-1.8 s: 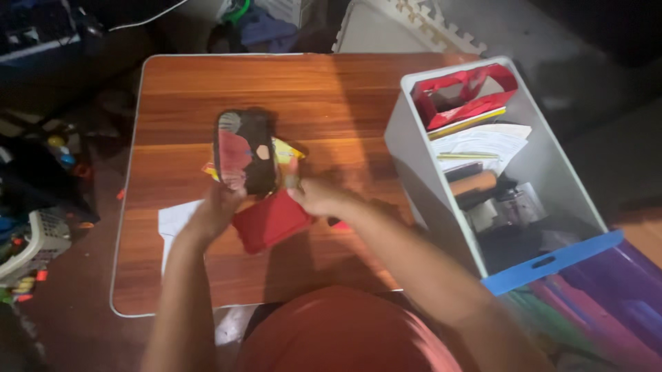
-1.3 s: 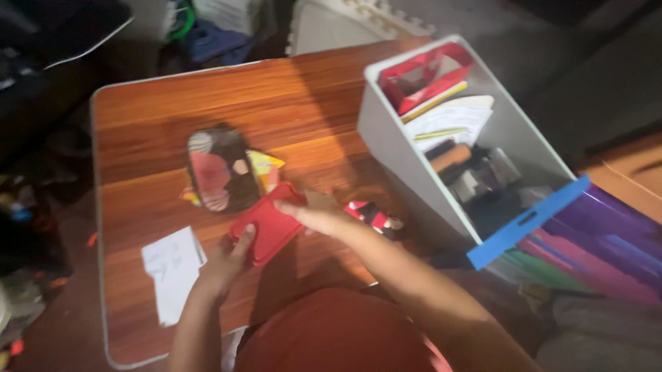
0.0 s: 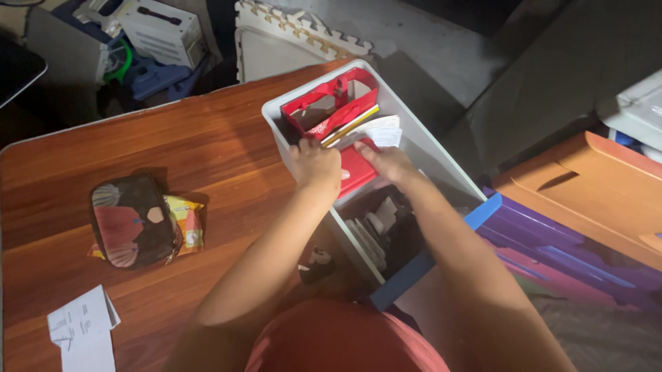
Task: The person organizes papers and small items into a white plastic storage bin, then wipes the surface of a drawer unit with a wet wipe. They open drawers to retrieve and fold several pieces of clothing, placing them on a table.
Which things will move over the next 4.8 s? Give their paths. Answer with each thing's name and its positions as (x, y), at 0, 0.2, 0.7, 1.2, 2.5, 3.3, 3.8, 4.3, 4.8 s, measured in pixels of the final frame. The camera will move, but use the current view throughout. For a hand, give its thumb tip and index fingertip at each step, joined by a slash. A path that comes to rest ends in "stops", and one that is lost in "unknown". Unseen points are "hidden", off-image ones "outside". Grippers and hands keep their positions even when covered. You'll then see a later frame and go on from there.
dark patterned zip pouch: (132, 221) (132, 221) (120, 218) (122, 216) (264, 172) (408, 198) (407, 201) (413, 189) (390, 204)
yellow wet wipes pack: (183, 224) (183, 224) (183, 224) (195, 223) (167, 239) stops
left hand: (345, 177)/(328, 160) (343, 177)/(322, 166) (155, 213)/(89, 211) (171, 225)/(113, 210) (247, 168)/(249, 164) (420, 236)/(430, 223) (424, 238)/(425, 235) (396, 239)/(410, 193) (389, 256)/(396, 235)
right hand: (356, 144)/(367, 159) (356, 141)/(365, 141) (231, 197)/(233, 178) (206, 215)/(208, 210) (304, 171)/(300, 166) (445, 197)/(439, 188) (446, 187)/(465, 170) (458, 187)/(478, 166) (431, 202)/(436, 176)

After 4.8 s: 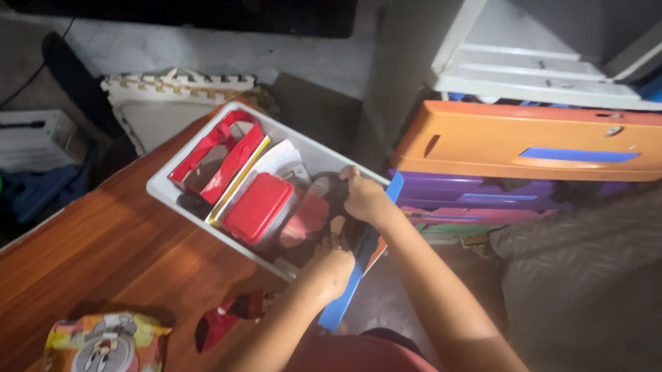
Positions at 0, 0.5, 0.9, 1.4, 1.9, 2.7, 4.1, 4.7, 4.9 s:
dark patterned zip pouch: (319, 215) (312, 209) (294, 224) stops
yellow wet wipes pack: (107, 346) (107, 346) (78, 354) (124, 334) (163, 331) (169, 329) (170, 333) (150, 338) (154, 332)
white wet wipe: hidden hidden hidden hidden hidden (175, 302) (201, 301) (181, 315) (145, 344)
left hand: (336, 262)/(336, 240) (332, 232)/(328, 213) (118, 301)/(108, 287) (173, 335)/(143, 316) (163, 352)/(155, 333) (158, 335)/(133, 320) (190, 342)/(163, 318) (173, 341)/(145, 318) (182, 341)/(159, 316)
right hand: (353, 197)/(347, 173) (320, 191)/(319, 176) (167, 297)/(162, 283) (163, 329)/(157, 322) (196, 321)/(194, 310) (182, 320)/(191, 307) (198, 318)/(210, 305) (181, 326)/(190, 320) (155, 334)/(159, 335)

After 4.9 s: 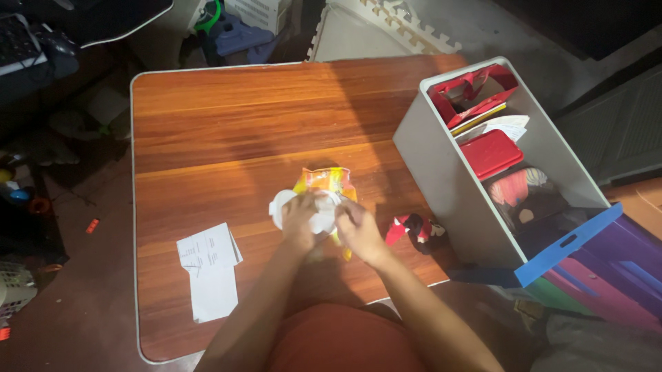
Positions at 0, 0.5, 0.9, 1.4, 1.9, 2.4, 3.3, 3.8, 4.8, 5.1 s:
yellow wet wipes pack: (325, 210) (345, 238) (345, 238) hidden hidden hidden hidden hidden hidden hidden
white wet wipe: (327, 214) (441, 188) (612, 243) outside outside outside outside outside outside outside
left hand: (330, 230)/(326, 200) (395, 174)/(400, 175) outside/(646, 209) outside outside outside outside outside outside outside
right hand: (341, 212)/(338, 215) (489, 192)/(473, 181) (661, 252)/(614, 221) outside outside outside outside outside outside outside

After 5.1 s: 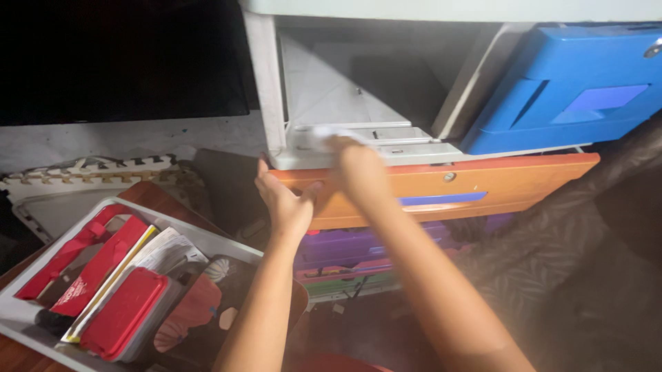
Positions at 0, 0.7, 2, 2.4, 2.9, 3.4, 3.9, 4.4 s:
white wet wipe: (333, 136) (315, 146) (362, 189) (356, 198) (452, 122) (461, 121) (471, 91) (489, 56)
left hand: (319, 184)/(262, 157) (313, 180)/(259, 159) (324, 185)/(339, 181) (336, 197)/(332, 175) (347, 192)/(353, 177) (351, 200)/(353, 184) (348, 206)/(350, 190) (343, 197)/(345, 182)
right hand: (336, 161)/(332, 141) (309, 184)/(299, 161) (383, 195)/(366, 166) (390, 199)/(373, 183) (458, 145)/(470, 128) (441, 148)/(471, 113) (465, 99)/(507, 72) (506, 45)/(522, 53)

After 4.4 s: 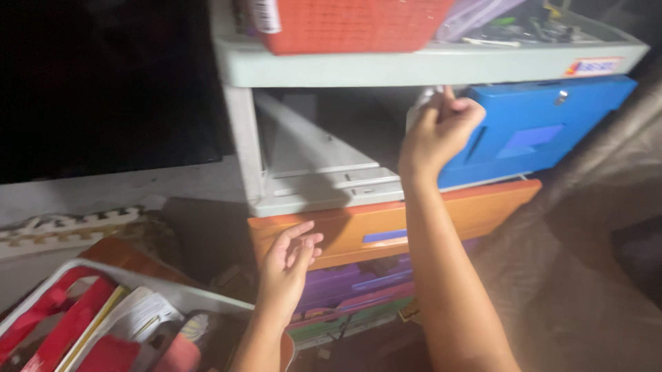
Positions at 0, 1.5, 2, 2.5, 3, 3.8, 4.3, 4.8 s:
white wet wipe: (424, 105) (226, 137) (298, 178) (408, 177) (346, 257) outside outside outside
left hand: (311, 241)/(312, 225) (216, 242)/(211, 227) (246, 245)/(240, 231) (322, 248)/(318, 235) (319, 284)/(313, 260) outside outside outside
right hand: (436, 97)/(450, 103) (240, 164)/(233, 145) (320, 213)/(309, 196) (411, 198)/(417, 187) (364, 252)/(363, 235) outside (183, 316)/(179, 301) (210, 287)/(209, 262)

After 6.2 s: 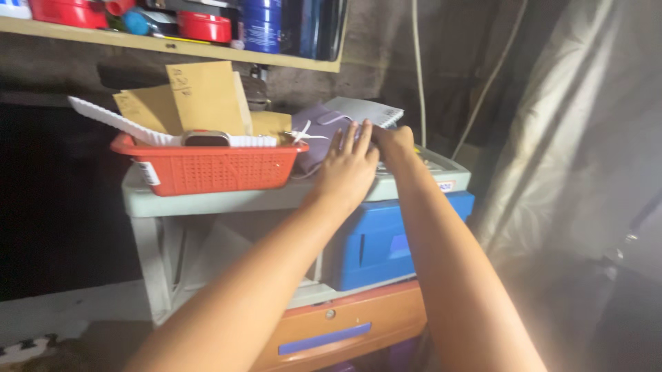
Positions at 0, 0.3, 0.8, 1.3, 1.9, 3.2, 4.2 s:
white spiral notebook: (364, 113) (366, 112) (460, 79) (220, 294) outside outside outside
left hand: (369, 163)/(368, 149) (359, 163)/(360, 155) (354, 160)/(343, 150) outside/(96, 350) outside outside outside
right hand: (369, 127)/(378, 136) (369, 127)/(369, 129) (489, 101)/(511, 91) (293, 321)/(291, 284) outside outside outside

